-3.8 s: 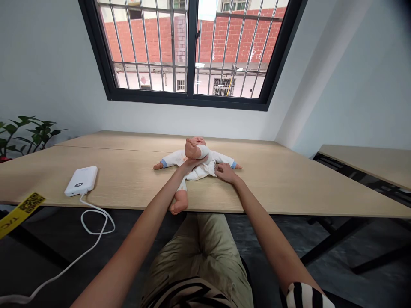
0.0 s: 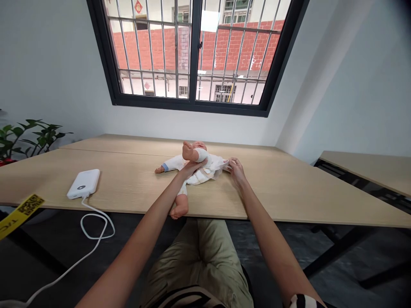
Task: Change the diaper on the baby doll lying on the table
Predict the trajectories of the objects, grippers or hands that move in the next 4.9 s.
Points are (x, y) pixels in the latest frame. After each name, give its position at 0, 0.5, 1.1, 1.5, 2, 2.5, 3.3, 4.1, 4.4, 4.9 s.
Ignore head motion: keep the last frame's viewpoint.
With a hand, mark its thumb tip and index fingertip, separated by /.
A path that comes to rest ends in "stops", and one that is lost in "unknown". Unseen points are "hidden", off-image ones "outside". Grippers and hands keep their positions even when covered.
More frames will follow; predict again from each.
left hand: (207, 161)/(207, 155) (209, 163)/(208, 157) (216, 185)/(222, 178) (212, 175)/(222, 169) (214, 174)/(220, 175) (221, 162)/(217, 166) (215, 165)/(217, 164) (217, 169)/(218, 171) (214, 165)/(215, 164) (211, 169)/(205, 163)
right hand: (228, 160)/(230, 162) (226, 161)/(225, 161) (222, 164)/(223, 162) (224, 164)/(224, 161) (223, 164)/(224, 161) (223, 164)/(223, 162) (223, 163)/(224, 162) (224, 163)/(224, 161) (218, 162)/(218, 162) (203, 162)/(203, 163)

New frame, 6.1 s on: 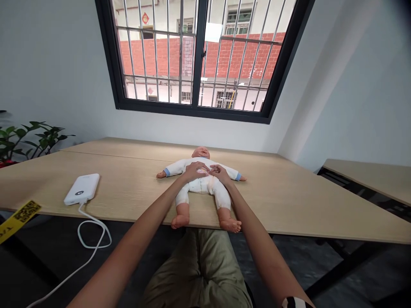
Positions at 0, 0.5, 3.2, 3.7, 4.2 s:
right hand: (208, 172)/(211, 168) (208, 174)/(209, 168) (221, 171)/(220, 175) stops

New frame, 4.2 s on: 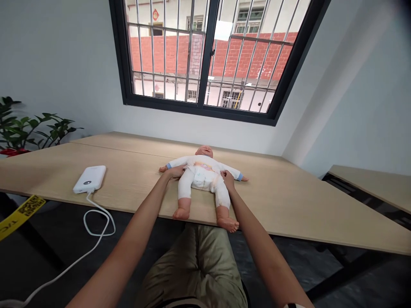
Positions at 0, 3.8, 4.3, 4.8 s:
left hand: (191, 171)/(190, 170) (188, 178)/(191, 174) (184, 169)/(183, 165) (187, 161)/(181, 161)

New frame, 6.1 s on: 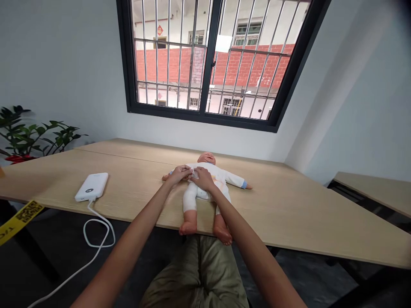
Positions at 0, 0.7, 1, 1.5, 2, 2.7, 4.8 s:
left hand: (194, 171)/(191, 172) (197, 175)/(196, 176) (198, 174)/(196, 177) (197, 179)/(200, 173) stops
right hand: (190, 177)/(191, 172) (198, 169)/(196, 168) (202, 170)/(205, 166) (205, 171)/(208, 166) (203, 171)/(204, 165) (206, 177)/(207, 174) (218, 177)/(224, 183)

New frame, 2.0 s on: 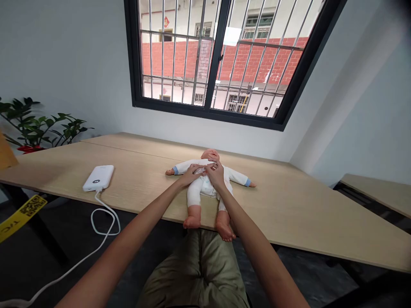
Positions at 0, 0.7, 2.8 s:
right hand: (207, 167)/(208, 161) (210, 173)/(211, 170) (221, 174)/(227, 180)

